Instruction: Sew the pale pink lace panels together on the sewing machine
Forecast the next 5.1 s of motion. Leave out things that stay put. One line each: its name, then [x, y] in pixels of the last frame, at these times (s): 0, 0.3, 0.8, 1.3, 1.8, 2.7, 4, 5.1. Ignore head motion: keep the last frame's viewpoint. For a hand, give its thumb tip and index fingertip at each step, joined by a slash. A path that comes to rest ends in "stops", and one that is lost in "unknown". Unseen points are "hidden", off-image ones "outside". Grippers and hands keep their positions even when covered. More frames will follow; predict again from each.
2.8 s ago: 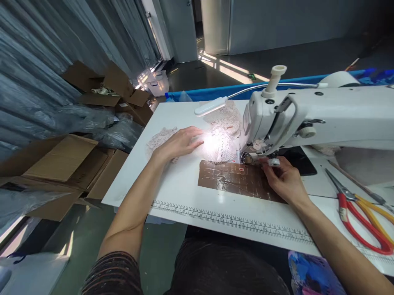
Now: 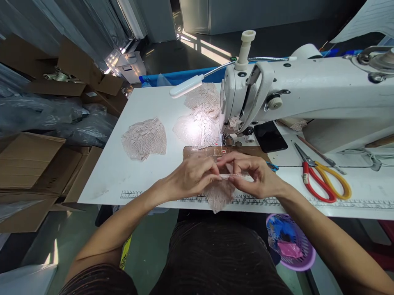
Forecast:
pale pink lace panel: [218, 188] [215, 195] [200, 169] [201, 169] [202, 172] [200, 164] [195, 155] [199, 153]
pale pink lace panel: [197, 130] [197, 130] [200, 123] [203, 120] stops
left hand: [221, 176]/[216, 178] [202, 169]/[202, 168] [209, 134]/[208, 133] [218, 145]/[220, 146] [218, 156]/[219, 154] [216, 143]/[213, 146] [212, 170]/[211, 170] [214, 168]/[214, 168]
right hand: [227, 180]/[241, 184] [230, 195]/[219, 183] [231, 152]/[230, 150] [235, 149]/[234, 146] [233, 151]/[228, 149] [209, 162]/[211, 166] [230, 155]/[219, 150] [232, 157]/[219, 151]

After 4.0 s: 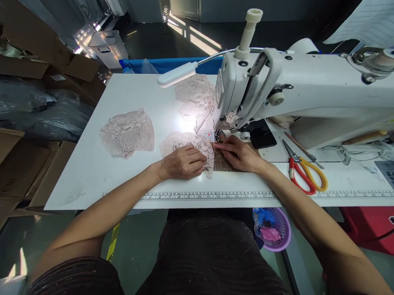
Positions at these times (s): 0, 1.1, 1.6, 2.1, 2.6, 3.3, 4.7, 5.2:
pale pink lace panel: [188, 152] [191, 150] [194, 151] [190, 151] [191, 150] [194, 147] stops
left hand: [205, 167]/[204, 167] [207, 165]/[207, 165] [208, 166]/[209, 153] [211, 168]/[210, 150] [211, 167]/[211, 147] [212, 155]/[215, 144] stops
right hand: [224, 152]/[212, 147] [226, 154]/[212, 148] [224, 163]/[209, 160] [224, 162]/[210, 162] [223, 163]/[209, 160] [223, 159]/[211, 155] stops

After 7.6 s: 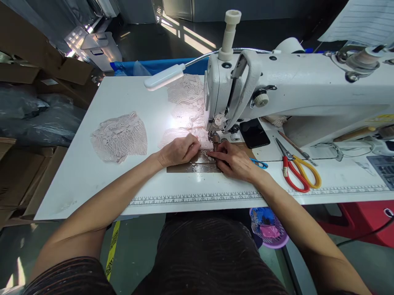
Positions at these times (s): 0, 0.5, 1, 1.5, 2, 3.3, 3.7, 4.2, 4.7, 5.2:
left hand: [199, 149]/[199, 145] [197, 151]/[202, 153] [203, 161]/[208, 158] [205, 160]/[207, 161] [203, 150]/[207, 148] [206, 161]/[207, 161] [208, 163]/[208, 160] [208, 165]/[208, 160] [207, 161]/[210, 153] [204, 152]/[209, 150]
right hand: [219, 161]/[207, 155] [219, 163]/[207, 160] [222, 164]/[210, 164] [223, 155]/[211, 152] [225, 161]/[210, 155] [221, 159]/[208, 157] [221, 159]/[208, 156] [219, 159]/[208, 153] [217, 152]/[208, 145] [226, 147]/[217, 143]

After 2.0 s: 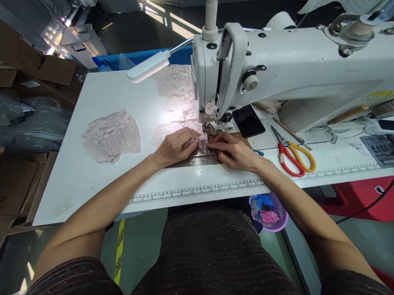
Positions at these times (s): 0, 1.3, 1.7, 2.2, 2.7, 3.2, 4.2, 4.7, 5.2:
left hand: [198, 143]/[201, 141] [201, 154]/[203, 154] [204, 156]/[204, 153] [204, 158]/[204, 153] [202, 154]/[205, 145] [199, 145]/[204, 142] [201, 143]/[202, 145] [201, 144]/[202, 144] [201, 148]/[204, 145]
right hand: [220, 152]/[205, 148] [217, 151]/[204, 150] [217, 151]/[204, 149] [214, 151]/[203, 146] [212, 144]/[203, 138] [221, 138]/[212, 135] [221, 138]/[212, 138] [216, 144]/[205, 140] [212, 146]/[205, 142]

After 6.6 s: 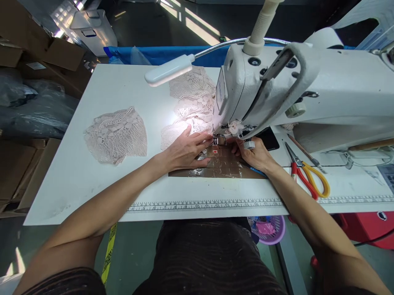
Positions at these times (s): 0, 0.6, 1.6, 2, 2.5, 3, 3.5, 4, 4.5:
pale pink lace panel: [187, 142] [187, 142] [186, 143] [190, 148] [187, 149] [187, 149] [186, 151] [187, 150] [187, 138]
left hand: [211, 159]/[216, 145] [210, 158]/[215, 142] [211, 155]/[213, 138] [199, 142]/[205, 139] [193, 134]/[185, 134] [188, 133]/[191, 126] [184, 133]/[187, 134] [182, 131]/[179, 136] [184, 128]/[177, 126]
right hand: [235, 138]/[231, 149] [235, 148]/[234, 147] [235, 148]/[234, 141] [236, 149]/[232, 144] [233, 153]/[228, 152] [232, 153]/[226, 152] [233, 154]/[226, 153] stops

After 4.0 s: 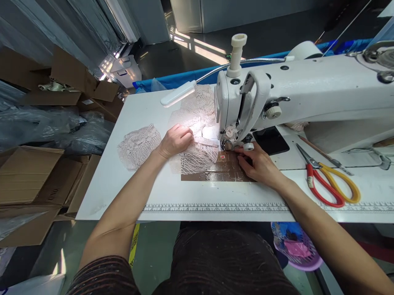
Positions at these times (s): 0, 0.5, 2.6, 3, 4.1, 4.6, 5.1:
pale pink lace panel: [197, 156] [197, 146] [194, 136] [194, 136] hidden hidden [199, 127]
pale pink lace panel: [139, 146] [139, 146] [193, 177] [213, 199] [202, 175] stops
left hand: [192, 139]/[190, 144] [193, 136]/[187, 135] [190, 157]/[188, 160] [218, 186]/[227, 173] unknown
right hand: [240, 158]/[233, 154] [238, 160]/[232, 155] [253, 191]/[242, 179] [216, 188]/[207, 183] [225, 158]/[226, 163] [225, 159]/[224, 163] [228, 159]/[228, 159]

